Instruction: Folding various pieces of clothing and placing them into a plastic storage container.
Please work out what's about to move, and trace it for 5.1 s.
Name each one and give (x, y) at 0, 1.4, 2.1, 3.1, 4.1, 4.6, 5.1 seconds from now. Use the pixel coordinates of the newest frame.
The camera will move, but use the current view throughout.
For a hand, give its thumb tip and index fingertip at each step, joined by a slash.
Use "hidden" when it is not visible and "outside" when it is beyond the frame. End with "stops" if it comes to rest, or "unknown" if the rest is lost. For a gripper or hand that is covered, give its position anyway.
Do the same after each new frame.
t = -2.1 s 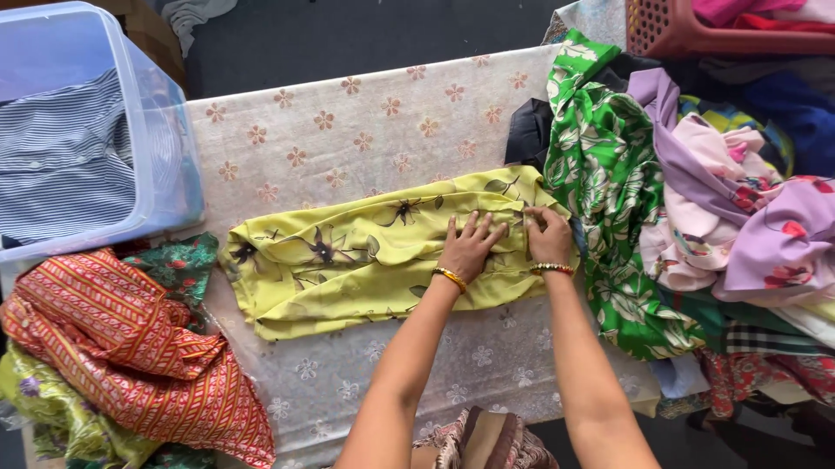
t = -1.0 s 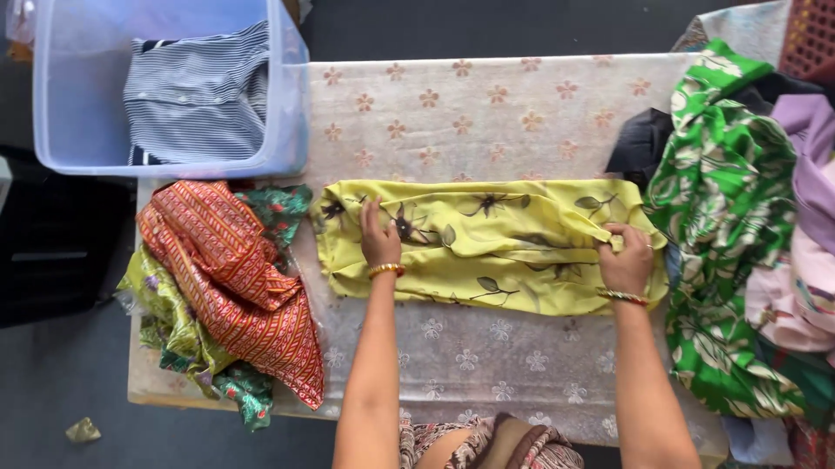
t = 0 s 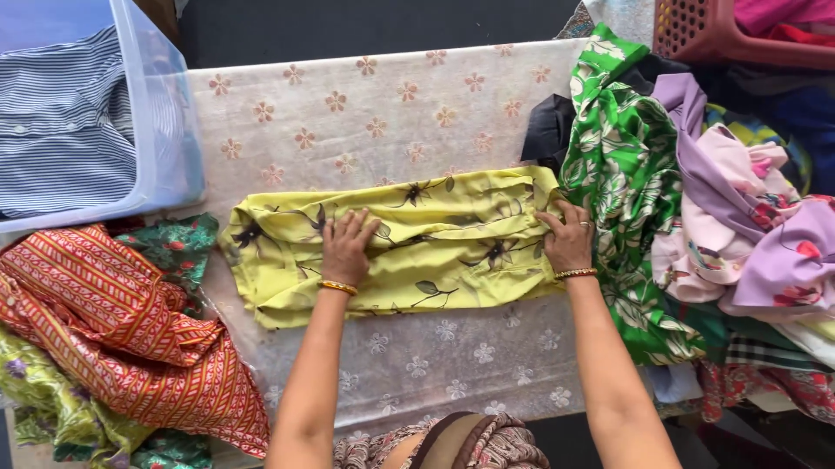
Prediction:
yellow floral shirt: (398, 244) (407, 256) (410, 255) (431, 252) (400, 298) (406, 305) (396, 303)
left hand: (359, 244)/(379, 219) (387, 289)/(381, 270) (494, 341)/(504, 316) (297, 295)/(283, 303) (319, 346)/(290, 338) (514, 338)/(523, 319) (510, 333)/(506, 282)
right hand: (552, 233)/(537, 217) (550, 266)/(559, 247) (521, 286)/(519, 267) (565, 277)/(589, 265) (557, 337)/(558, 319) (563, 313)/(555, 287) (548, 311)/(532, 291)

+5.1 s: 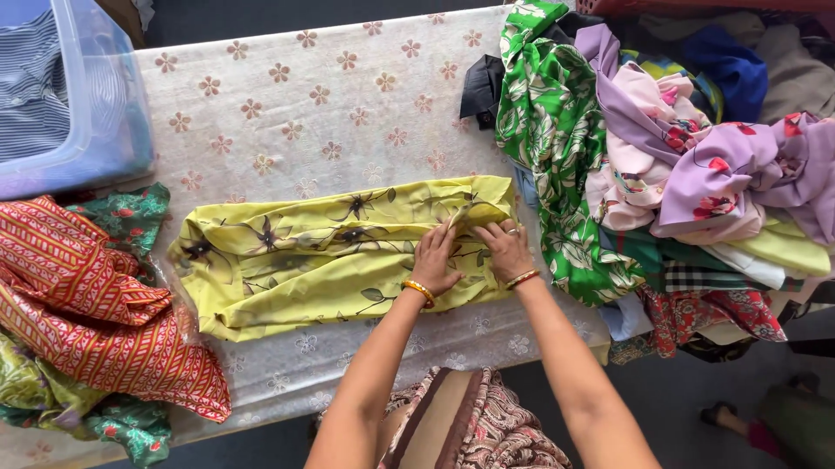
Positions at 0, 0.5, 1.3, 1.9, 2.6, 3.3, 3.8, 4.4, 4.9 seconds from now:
yellow floral shirt: (350, 254) (357, 254) (371, 256) (385, 252) (390, 253) (359, 253) (357, 253) (355, 250) (351, 250)
left hand: (463, 274)/(453, 223) (459, 278)/(452, 225) (466, 293)/(477, 249) (342, 289)/(326, 260) (330, 243)/(342, 238) (463, 256)/(470, 227) (468, 251)/(471, 227) (476, 263)/(480, 232) (476, 265)/(480, 233)
right hand: (495, 248)/(478, 230) (502, 261)/(489, 247) (494, 244)/(502, 230) (493, 248)/(485, 234) (487, 251)/(484, 244) (536, 235)/(542, 211) (507, 234)/(509, 228) (508, 223)/(535, 214) (498, 226)/(523, 200)

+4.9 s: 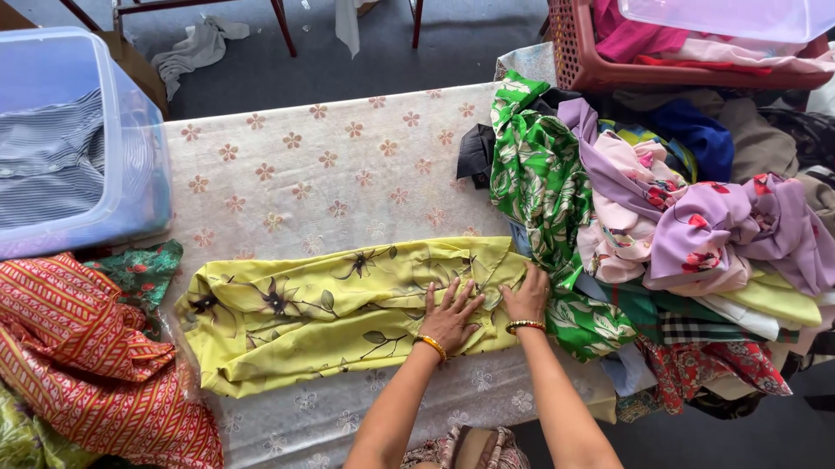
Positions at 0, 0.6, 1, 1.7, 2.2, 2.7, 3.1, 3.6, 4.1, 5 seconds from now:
yellow floral shirt: (355, 310) (353, 312) (336, 316) (342, 318) (344, 316) (345, 314) (351, 311) (349, 308) (341, 313) (237, 331)
left hand: (479, 326)/(483, 293) (481, 328)/(483, 296) (440, 294)/(435, 271) (438, 283)/(440, 272) (445, 286)/(450, 271) (464, 324)/(470, 315) (493, 373)/(505, 357) (494, 360)/(508, 341) (488, 354)/(482, 350) (227, 386)/(213, 381)
right hand: (500, 286)/(523, 261) (502, 289)/(520, 267) (449, 312)/(452, 280) (455, 339)/(466, 299) (455, 347)/(452, 324) (482, 306)/(477, 295) (461, 251)/(460, 240) (483, 245)/(480, 237) (476, 260)/(463, 254) (212, 272)/(207, 270)

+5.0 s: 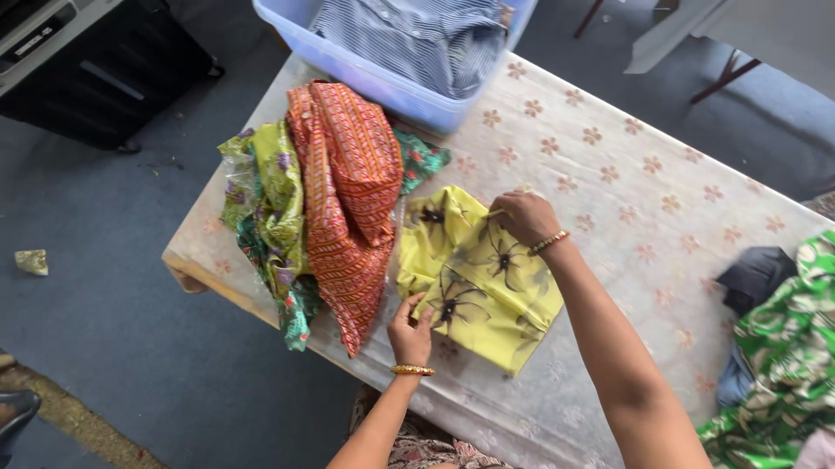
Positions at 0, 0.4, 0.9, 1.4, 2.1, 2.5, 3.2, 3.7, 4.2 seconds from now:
yellow floral shirt: (476, 278) (460, 270) (480, 278) (665, 279) (607, 318) (591, 306) (594, 293) (611, 302) (596, 308)
left hand: (432, 309)/(423, 296) (403, 284)/(388, 276) (424, 281)/(421, 269) (568, 247)/(571, 235) (510, 328)/(526, 322) (559, 236)/(553, 215) (559, 227)/(561, 200) (600, 283)/(617, 275) (632, 368)/(637, 365)
right hand: (498, 218)/(494, 213) (446, 201)/(445, 193) (507, 220)/(508, 208) (733, 282)/(742, 276) (644, 380)/(638, 373) (657, 280)/(669, 277) (649, 265)/(659, 251) (668, 298)/(683, 287) (647, 294)/(649, 289)

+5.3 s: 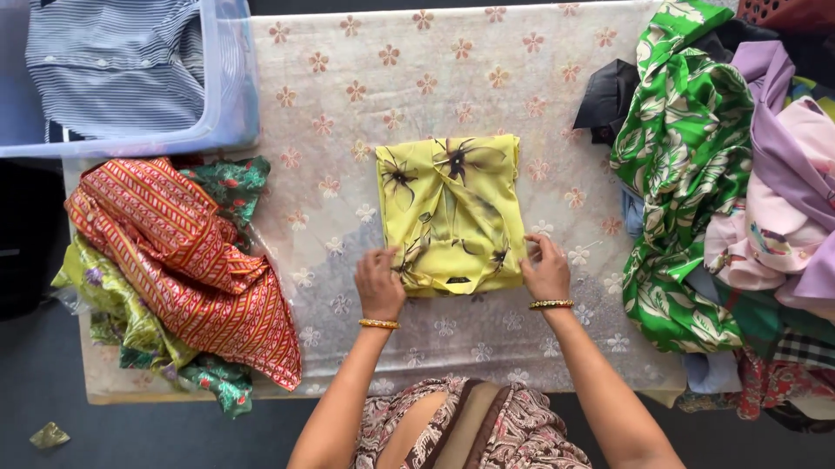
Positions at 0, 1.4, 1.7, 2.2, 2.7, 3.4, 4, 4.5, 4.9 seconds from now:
left hand: (394, 274)/(398, 249) (405, 276)/(385, 263) (404, 272)/(390, 265) (397, 199)/(390, 184) (495, 208)/(497, 169) (423, 163)/(415, 136) (399, 177)/(378, 145) (395, 265)/(386, 264) (404, 285)/(390, 267)
right hand: (521, 259)/(526, 238) (506, 270)/(517, 264) (509, 267)/(513, 282) (520, 181)/(525, 168) (503, 152)/(517, 128) (499, 163)/(498, 135) (502, 175)/(513, 145) (499, 265)/(514, 240) (508, 281)/(523, 249)

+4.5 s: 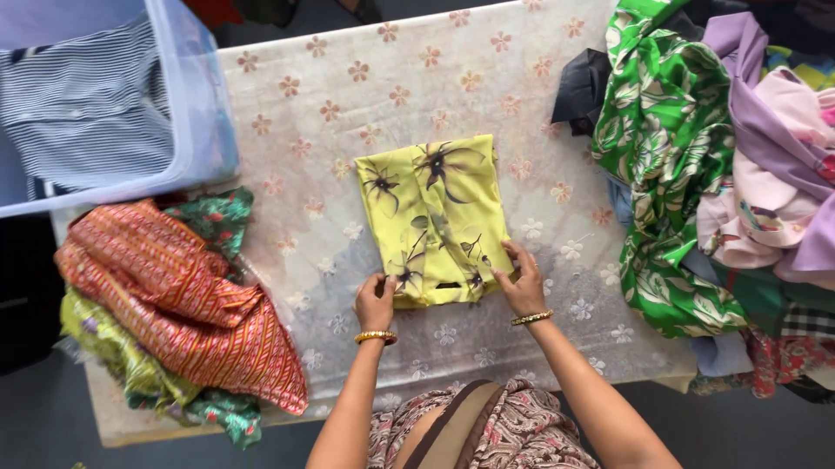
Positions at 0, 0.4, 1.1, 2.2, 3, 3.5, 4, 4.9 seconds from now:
yellow floral shirt: (436, 221) (440, 223) (439, 229) (441, 237) (438, 233) (433, 243) (419, 253) (433, 245)
left hand: (392, 280)/(383, 280) (403, 298)/(387, 282) (397, 293)/(387, 285) (398, 290)/(380, 284) (411, 283)/(401, 272) (407, 291)/(403, 278) (363, 320)/(363, 292) (394, 294)/(391, 289)
right hand: (494, 269)/(506, 243) (506, 283)/(517, 250) (496, 258)/(502, 232) (501, 277)/(521, 248) (489, 268)/(488, 258) (489, 272)/(483, 263) (493, 279)/(501, 256) (492, 266)/(489, 264)

